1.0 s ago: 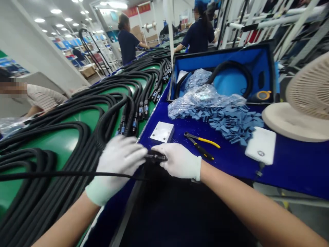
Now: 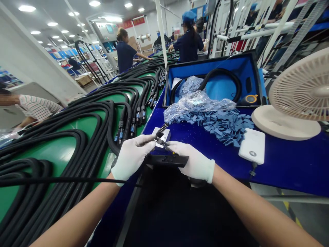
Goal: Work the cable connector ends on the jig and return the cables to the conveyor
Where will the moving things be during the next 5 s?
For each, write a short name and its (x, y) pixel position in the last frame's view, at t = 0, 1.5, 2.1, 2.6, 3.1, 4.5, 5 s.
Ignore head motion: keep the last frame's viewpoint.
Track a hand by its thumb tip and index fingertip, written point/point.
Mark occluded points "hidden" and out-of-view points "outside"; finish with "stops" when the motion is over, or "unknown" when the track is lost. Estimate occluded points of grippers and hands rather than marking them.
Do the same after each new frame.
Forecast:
black corrugated hose with connector: (112, 141) (118, 136) (120, 146) (119, 136) (113, 87) (109, 105) (118, 133)
yellow and black pliers: (169, 147) (201, 144) stops
left hand: (157, 142)/(157, 137) (171, 138)/(173, 126) (179, 162)/(184, 158) (178, 158)/(176, 151) (142, 120)/(141, 118) (113, 125)/(114, 121) (83, 196)/(84, 187)
right hand: (174, 159)/(158, 160) (182, 164)/(182, 146) (182, 172)/(176, 142) (184, 162)/(183, 141) (201, 123)/(198, 122) (147, 136)/(152, 136) (148, 141)/(149, 142)

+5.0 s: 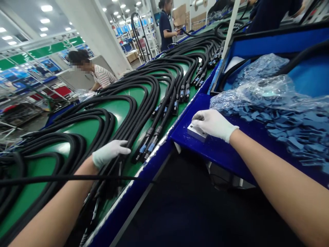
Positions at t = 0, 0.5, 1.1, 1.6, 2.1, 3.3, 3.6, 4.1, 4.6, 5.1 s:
black corrugated hose with connector: hidden (121, 77) (167, 109) (171, 101) (172, 100) (177, 98) (178, 100) (172, 113) (172, 105) (183, 33)
yellow and black pliers: (288, 147) (288, 147) (250, 144) (245, 140) hidden (252, 137) (265, 148) stops
left hand: (131, 151)/(130, 144) (153, 117)/(148, 111) (209, 130)/(207, 125) (218, 121)/(220, 117) (218, 127)/(217, 124) (237, 116)/(236, 106) (242, 141)/(249, 134) (237, 153)/(254, 136) unknown
right hand: (193, 123)/(193, 124) (170, 155)/(165, 136) (256, 158)/(260, 157) (227, 155)/(217, 139) unknown

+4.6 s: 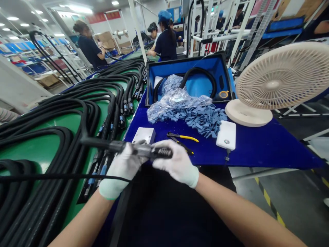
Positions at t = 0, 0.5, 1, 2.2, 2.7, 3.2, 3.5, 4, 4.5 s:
black corrugated hose with connector: (88, 139) (71, 78) (84, 79) (54, 176) (54, 176) hidden hidden hidden hidden
black corrugated hose with connector: hidden hidden hidden hidden (33, 181) (32, 139) (83, 162) (90, 145) (88, 142)
yellow and black pliers: (181, 141) (181, 141) (181, 141) (181, 141) (181, 141) (181, 141) (181, 141) (165, 145) (151, 149)
right hand: (157, 159)/(156, 147) (171, 121)/(174, 119) (159, 129)/(157, 128) (134, 140)/(135, 139) (127, 149)/(126, 148) (110, 202)/(98, 185) (152, 181)/(148, 175) (172, 152)/(166, 152) (158, 159)/(140, 158)

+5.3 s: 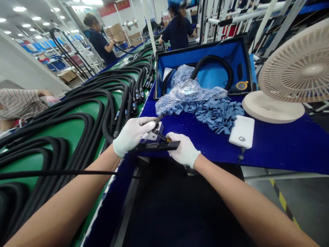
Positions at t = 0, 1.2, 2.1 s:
yellow and black pliers: (166, 139) (186, 134) (186, 134)
left hand: (156, 123)/(159, 120) (165, 148)/(173, 143) unknown
right hand: (170, 147)/(168, 145) (169, 157)/(167, 141) (179, 115)/(175, 112)

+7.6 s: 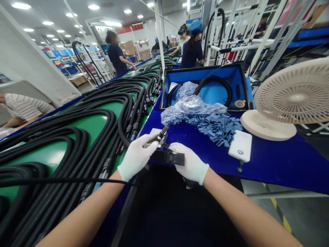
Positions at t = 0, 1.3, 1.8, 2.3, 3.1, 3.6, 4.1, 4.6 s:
black corrugated hose with connector: (122, 130) (129, 126) (129, 135) (121, 130) (114, 84) (116, 82) (119, 81) (87, 103)
yellow and black pliers: (168, 147) (198, 141) stops
left hand: (158, 140)/(161, 134) (169, 147)/(173, 138) (169, 151)/(175, 143) (153, 140)/(160, 144) (147, 115)/(146, 112) (148, 116)/(147, 114) (149, 117)/(149, 115) (108, 118)/(111, 117)
right hand: (175, 158)/(170, 159) (177, 156)/(175, 142) (172, 156)/(171, 142) (168, 156)/(170, 144) (197, 118)/(193, 117) (175, 142)/(173, 141) (151, 131)/(153, 133) (147, 137)/(150, 138)

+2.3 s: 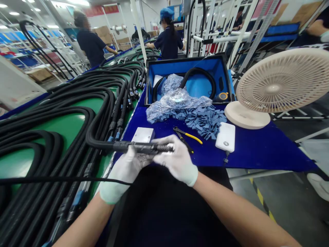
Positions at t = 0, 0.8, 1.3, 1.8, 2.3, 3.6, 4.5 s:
black corrugated hose with connector: (91, 137) (72, 77) (77, 75) (82, 73) (30, 105) (82, 160) hidden
black corrugated hose with connector: hidden hidden hidden hidden hidden outside (82, 154)
left hand: (135, 144)/(145, 148) (127, 115)/(125, 111) (129, 116)/(128, 114) (130, 117)/(130, 114) (72, 123)/(77, 121) outside (130, 196)/(135, 192)
right hand: (154, 162)/(156, 147) (184, 114)/(180, 113) (162, 141)/(161, 140) (134, 133)/(137, 135) (130, 140)/(134, 140) (126, 154)/(125, 153) (146, 200)/(137, 192)

